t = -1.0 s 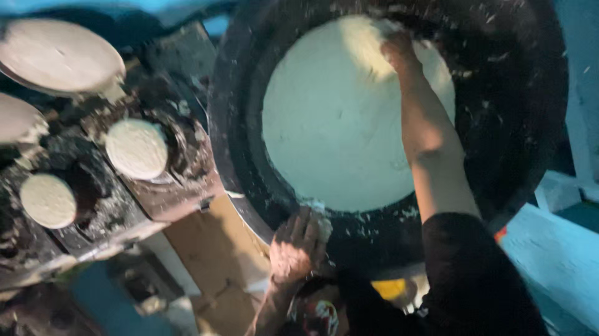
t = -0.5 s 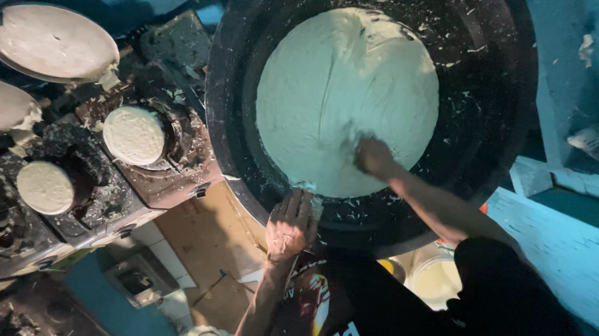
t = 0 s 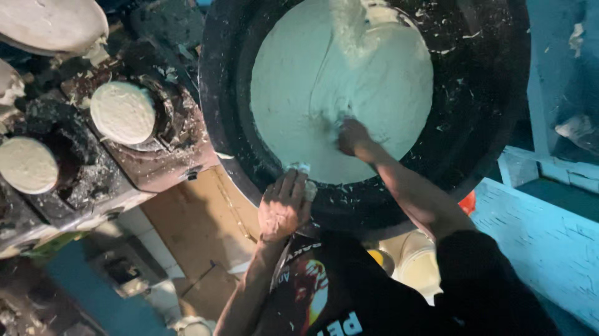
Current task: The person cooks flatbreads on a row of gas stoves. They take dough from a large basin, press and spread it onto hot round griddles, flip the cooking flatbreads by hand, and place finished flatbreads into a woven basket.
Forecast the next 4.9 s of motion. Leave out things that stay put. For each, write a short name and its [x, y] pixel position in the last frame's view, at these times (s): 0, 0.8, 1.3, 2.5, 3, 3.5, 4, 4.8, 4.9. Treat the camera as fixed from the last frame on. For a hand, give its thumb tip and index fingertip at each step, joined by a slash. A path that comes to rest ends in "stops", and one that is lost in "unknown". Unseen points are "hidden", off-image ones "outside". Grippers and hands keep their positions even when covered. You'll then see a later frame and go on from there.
sticky white dough lump: hidden [559, 121] [402, 116] [369, 150] [321, 166] outside outside outside outside
left hand: [309, 195]/[303, 171] [310, 188]/[306, 166] [312, 185]/[306, 166] [308, 188]/[305, 170] [283, 229]/[276, 212] outside outside outside outside
right hand: [339, 130]/[338, 127] [525, 167]/[493, 136] [431, 89]/[397, 80] [383, 117]/[358, 119] [335, 133]/[296, 144] outside outside outside outside

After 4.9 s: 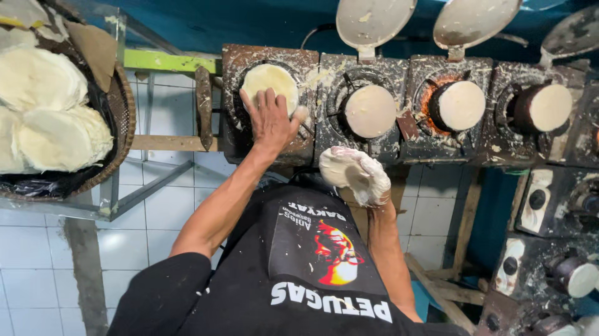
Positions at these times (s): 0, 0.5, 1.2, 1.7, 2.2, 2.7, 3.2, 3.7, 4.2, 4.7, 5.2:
sticky white dough lump: [353, 173] [381, 167] [357, 154] [263, 128] [266, 125] [250, 116] [278, 100] [289, 101] [289, 100] [291, 98] [320, 125]
thin round pale flatbread: [270, 90] [273, 91] [263, 109] outside outside outside outside stops
left hand: [297, 118]/[281, 103] [284, 124]/[277, 103] [262, 120]/[254, 113] outside outside [0, 92]/outside [214, 121]/[224, 107] [246, 135]/[256, 118] [245, 137]/[255, 119] [239, 135]/[246, 115] [238, 137]/[240, 120]
right hand: [365, 157]/[341, 152] [396, 150]/[373, 142] [362, 133]/[343, 128] [269, 99]/[248, 111] [264, 100]/[255, 99] [264, 106]/[244, 104] [267, 103]/[267, 92] [279, 126]/[281, 111] [284, 99]/[282, 94] [304, 97]/[295, 89] [342, 115]/[323, 106]

